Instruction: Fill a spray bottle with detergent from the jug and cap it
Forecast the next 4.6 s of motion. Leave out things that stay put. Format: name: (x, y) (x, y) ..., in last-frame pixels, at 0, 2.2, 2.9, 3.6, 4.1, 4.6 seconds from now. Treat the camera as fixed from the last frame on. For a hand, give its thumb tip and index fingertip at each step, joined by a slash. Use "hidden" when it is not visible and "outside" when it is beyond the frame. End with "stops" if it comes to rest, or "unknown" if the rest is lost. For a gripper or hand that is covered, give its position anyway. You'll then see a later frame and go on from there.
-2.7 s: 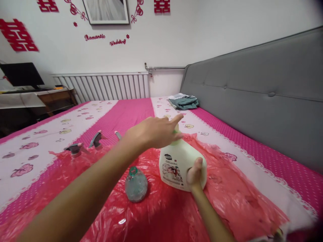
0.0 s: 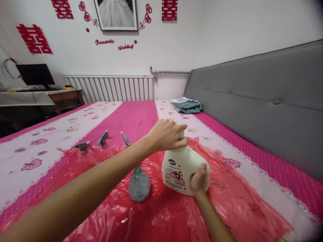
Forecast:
green jug cap: (181, 136) (176, 119) (179, 117) (182, 116) stops
left hand: (187, 137)/(178, 135) (142, 201)/(134, 175) (143, 200)/(135, 176) (139, 199)/(136, 177) stops

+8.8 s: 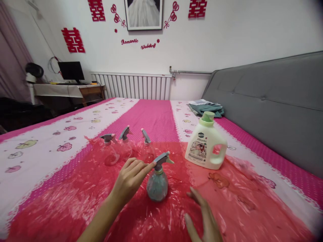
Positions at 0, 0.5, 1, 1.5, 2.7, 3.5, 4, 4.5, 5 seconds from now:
green translucent spray bottle: (157, 186) (157, 186) (158, 182) (172, 158) (171, 165) (172, 166) stops
gray and green spray head: (161, 160) (162, 159) (164, 158) (180, 139) (180, 150) (181, 149) (181, 148) (181, 149) (180, 153)
left hand: (147, 169)/(155, 166) (155, 176)/(148, 155) (162, 195)/(152, 158) (176, 169)/(169, 141) (174, 177)/(175, 155) (175, 178)/(176, 157) (176, 178)/(178, 156) (176, 179)/(177, 158) (176, 181)/(177, 158)

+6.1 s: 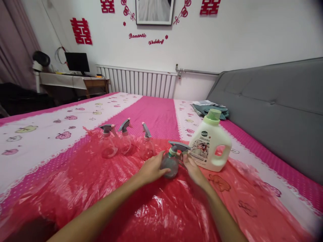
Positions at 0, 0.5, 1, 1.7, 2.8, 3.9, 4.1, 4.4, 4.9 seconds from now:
green translucent spray bottle: (170, 165) (170, 169) (167, 195) (167, 194) (169, 201) (170, 198) stops
gray and green spray head: (180, 147) (182, 147) (186, 183) (184, 174) (185, 186) (187, 182) (182, 189) (189, 183) (188, 186)
left hand: (169, 171)/(168, 154) (170, 176)/(170, 159) (170, 210)/(168, 181) (171, 209)/(166, 180) (173, 217)/(170, 186) (173, 217)/(171, 183) (172, 217)/(170, 182) (172, 219)/(170, 185) (172, 218)/(169, 181)
right hand: (182, 153)/(173, 152) (187, 157)/(173, 154) (191, 189)/(181, 181) (185, 186)/(184, 168) (183, 189)/(179, 183) (186, 185)/(182, 181) (186, 188)/(180, 186) (188, 184)/(185, 182) (188, 186)/(184, 183)

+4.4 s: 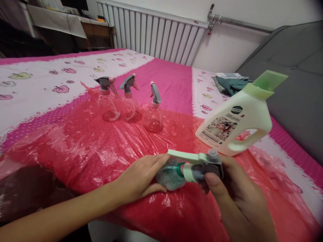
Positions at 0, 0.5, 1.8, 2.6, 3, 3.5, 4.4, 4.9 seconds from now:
green translucent spray bottle: (170, 174) (171, 173) (171, 175) (171, 176) (171, 175) (171, 176) (172, 175) (167, 168)
gray and green spray head: (207, 168) (206, 172) (197, 172) (206, 171) (215, 172) (213, 175) (224, 176) (215, 170)
left hand: (170, 193)/(173, 161) (171, 193)/(174, 157) (170, 192)/(174, 156) (170, 195)/(173, 156) (171, 193)/(173, 155) (171, 194)/(173, 153) (171, 190)/(175, 156) (168, 184)/(172, 153)
right hand: (206, 169)/(200, 165) (206, 173)/(199, 167) (205, 170)/(198, 171) (203, 171)/(199, 169) (209, 171)/(203, 166) (210, 173)/(202, 167) (220, 178)/(212, 168) (216, 173)/(212, 162)

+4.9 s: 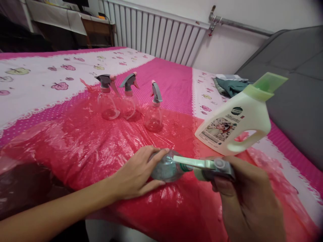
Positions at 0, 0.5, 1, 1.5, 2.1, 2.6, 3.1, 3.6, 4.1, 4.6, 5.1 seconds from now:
gray and green spray head: (215, 169) (228, 168) (211, 170) (198, 173) (208, 169) (230, 167) (214, 171) (218, 167) (222, 171) (211, 174) (215, 163)
right hand: (216, 172)/(212, 161) (214, 167)/(210, 169) (206, 172)/(198, 165) (205, 173)/(197, 166) (211, 172)/(206, 163) (219, 172)/(215, 162) (214, 171)/(210, 162) (213, 172)/(210, 163) (212, 174)/(207, 165) (208, 172)/(201, 164) (212, 170)/(207, 155)

